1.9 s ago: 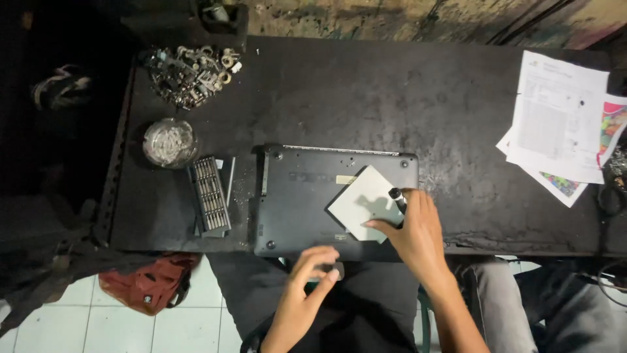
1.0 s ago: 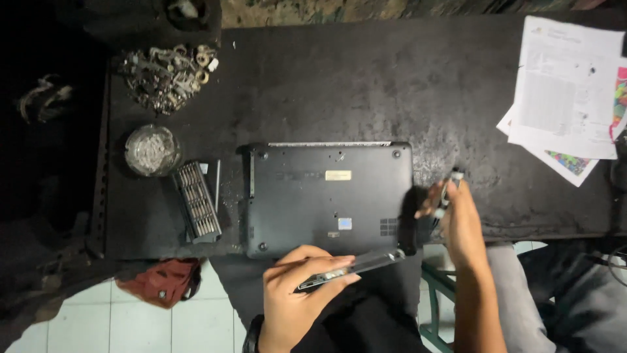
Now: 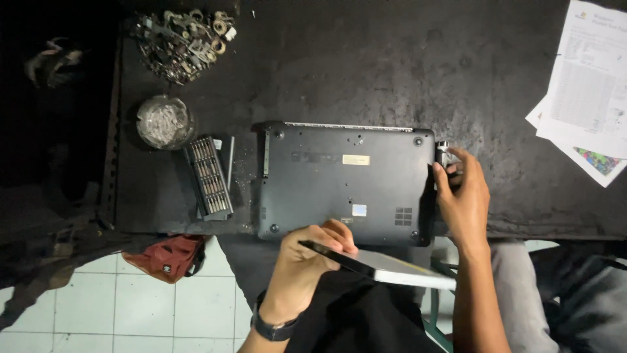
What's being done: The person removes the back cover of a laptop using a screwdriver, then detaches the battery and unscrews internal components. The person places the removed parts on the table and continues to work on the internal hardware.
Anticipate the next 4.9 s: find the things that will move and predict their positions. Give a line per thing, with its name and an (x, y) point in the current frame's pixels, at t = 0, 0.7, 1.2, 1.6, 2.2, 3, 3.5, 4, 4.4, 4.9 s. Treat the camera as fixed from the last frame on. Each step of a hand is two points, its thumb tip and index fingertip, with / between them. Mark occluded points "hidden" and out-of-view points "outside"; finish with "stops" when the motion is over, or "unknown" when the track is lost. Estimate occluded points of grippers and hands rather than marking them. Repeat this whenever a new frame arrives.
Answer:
silver optical drive: (382, 266) (384, 271) (381, 278) (379, 228) (397, 270) (402, 291) (383, 281) (380, 297) (380, 297) (342, 247)
left hand: (344, 262)/(338, 252) (327, 243)/(325, 253) (316, 247)/(319, 256) (359, 270)/(346, 207) (375, 269)/(386, 269) (408, 329)/(405, 289) (392, 318)/(392, 294) (390, 330)/(391, 314) (386, 334)/(391, 322) (340, 253)/(339, 241)
right hand: (438, 167)/(447, 151) (478, 202)/(452, 193) (394, 305)/(401, 282) (443, 231)/(425, 233) (368, 252)/(368, 251) (421, 247)/(423, 258) (412, 266)/(428, 220) (401, 338)/(403, 314) (411, 344)/(406, 315) (396, 215)/(375, 219)

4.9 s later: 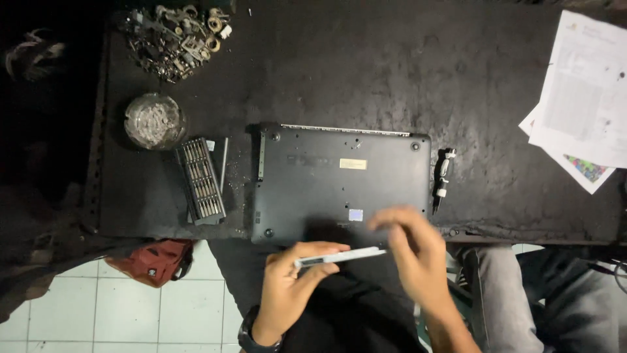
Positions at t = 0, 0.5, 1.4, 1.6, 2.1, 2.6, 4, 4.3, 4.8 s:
silver optical drive: (340, 257) (327, 258) (367, 241) (359, 238) (354, 241) (356, 263) (361, 218) stops
small metal bracket: (357, 146) (359, 145) hidden hidden hidden (364, 268) (401, 223) (405, 221) (383, 224)
left hand: (338, 263)/(337, 250) (325, 263)/(324, 252) (362, 252)/(366, 243) (359, 252)/(357, 241) (358, 249)/(357, 238) (362, 272)/(356, 256) (359, 233)/(354, 221) stops
right hand: (394, 224)/(372, 226) (353, 147)/(356, 143) (374, 252)/(371, 237) (367, 240)/(366, 241) (362, 239)/(363, 237) (371, 274)/(371, 259) (412, 226)/(416, 203) (407, 228)/(409, 218) (363, 234)/(385, 229)

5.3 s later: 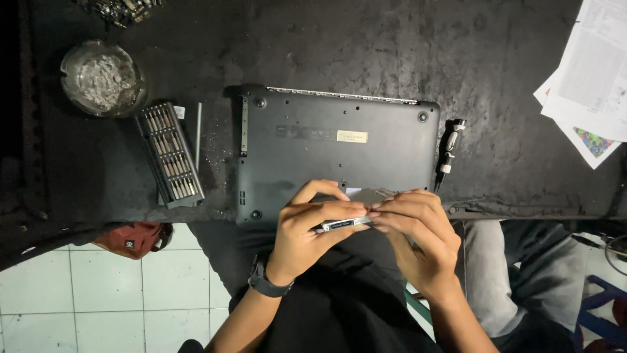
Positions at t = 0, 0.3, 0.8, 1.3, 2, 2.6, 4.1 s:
silver optical drive: (366, 211) (365, 210) (367, 210) (367, 211) (368, 211) (364, 216) (346, 219)
black and white screwdriver: (450, 152) (450, 152) (450, 152) (450, 152) (450, 152) (450, 152) (339, 104)
small metal bracket: (368, 220) (371, 219) (370, 221) (371, 221) (372, 220) (370, 220) (350, 220)
left hand: (366, 226)/(362, 211) (366, 225)/(365, 214) (365, 227)/(365, 212) (368, 224)/(366, 214) (367, 226)/(366, 214) (365, 226)/(363, 216) (347, 224)/(349, 213)
right hand: (374, 220)/(374, 216) (375, 221)/(377, 219) (371, 222)/(376, 216) (373, 221)/(377, 215) (374, 222)/(381, 215) (468, 149)/(471, 130) (328, 118)/(365, 90)

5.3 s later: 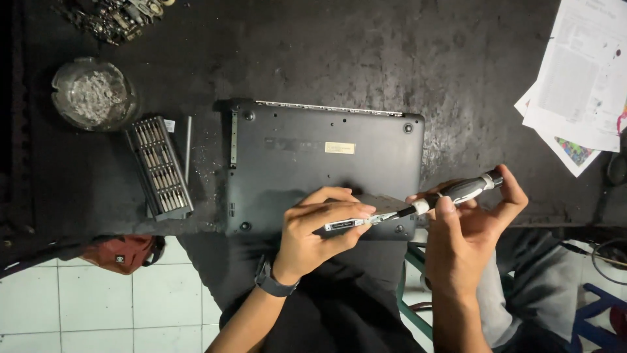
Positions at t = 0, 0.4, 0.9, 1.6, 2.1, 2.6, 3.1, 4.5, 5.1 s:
silver optical drive: (370, 212) (367, 211) (366, 211) (366, 211) (365, 211) (366, 211) (366, 211) (367, 214) (378, 222)
black and white screwdriver: (453, 193) (449, 193) (449, 193) (447, 193) (451, 197) (457, 208) (468, 218) (437, 230) (434, 232)
left hand: (366, 224)/(368, 213) (366, 224)/(366, 214) (365, 223)/(365, 214) (363, 222)/(364, 213) (364, 222)/(364, 213) (364, 223)/(364, 213) (363, 222)/(365, 213) (366, 223)/(368, 214) (379, 224)/(377, 218)
right hand: (444, 196)/(493, 171) (438, 195)/(491, 172) (439, 196)/(490, 173) (438, 195)/(489, 174) (440, 198)/(493, 180) (443, 206)/(506, 200) (453, 214)/(522, 219) (406, 260)/(484, 255) (408, 254)/(468, 233)

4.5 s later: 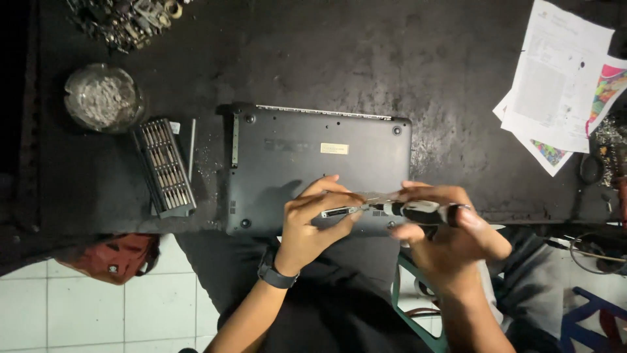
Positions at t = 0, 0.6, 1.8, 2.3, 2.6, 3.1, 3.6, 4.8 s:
silver optical drive: (361, 204) (371, 210) (367, 208) (366, 212) (363, 211) (321, 223) (289, 251) (392, 237)
black and white screwdriver: (421, 211) (429, 215) (420, 213) (417, 215) (417, 220) (382, 117) (314, 106) (479, 205)
small metal bracket: (364, 207) (375, 208) (373, 208) (372, 210) (372, 209) (308, 214) (256, 218) hidden
left hand: (360, 213)/(361, 203) (372, 211)/(369, 206) (371, 210)/(369, 206) (371, 212)/(370, 207) (369, 210)/(369, 203) (303, 206)/(304, 199) (247, 234)/(258, 222) (387, 227)/(390, 226)
right hand: (395, 238)/(460, 226) (397, 232)/(444, 203) (388, 228)/(440, 205) (396, 221)/(429, 206) (396, 222)/(431, 218) (364, 126)/(416, 93) (295, 114)/(335, 86) (448, 212)/(532, 195)

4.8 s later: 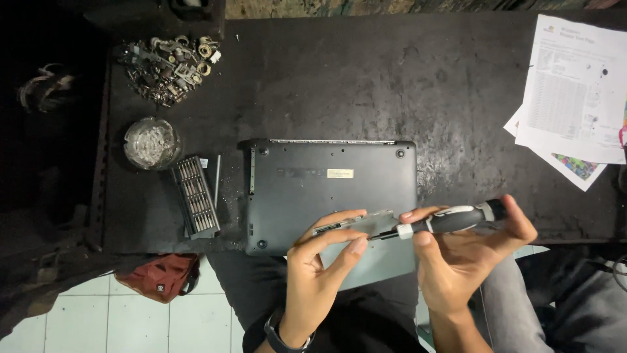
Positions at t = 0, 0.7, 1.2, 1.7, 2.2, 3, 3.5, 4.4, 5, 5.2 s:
silver optical drive: (367, 250) (352, 243) (348, 242) (359, 232) (364, 247) (364, 247) (365, 247) (363, 244) stops
black and white screwdriver: (446, 220) (456, 266) (440, 278) (462, 261) (465, 262) (426, 279) (414, 263) (424, 263) (417, 263) (418, 265)
left hand: (362, 240)/(367, 240) (373, 256)/(368, 251) (368, 256)/(365, 250) (354, 244)/(371, 238) (366, 259)/(350, 241) (364, 262)/(350, 244) (362, 262)/(351, 240) stops
right hand: (419, 227)/(493, 208) (422, 257)/(498, 277) (399, 273)/(412, 258) (421, 254)/(534, 268) (431, 259)/(536, 264) (451, 301)/(424, 274) (381, 276)/(447, 279) (431, 269)/(413, 248) (424, 270)/(415, 257) (461, 279)/(391, 248)

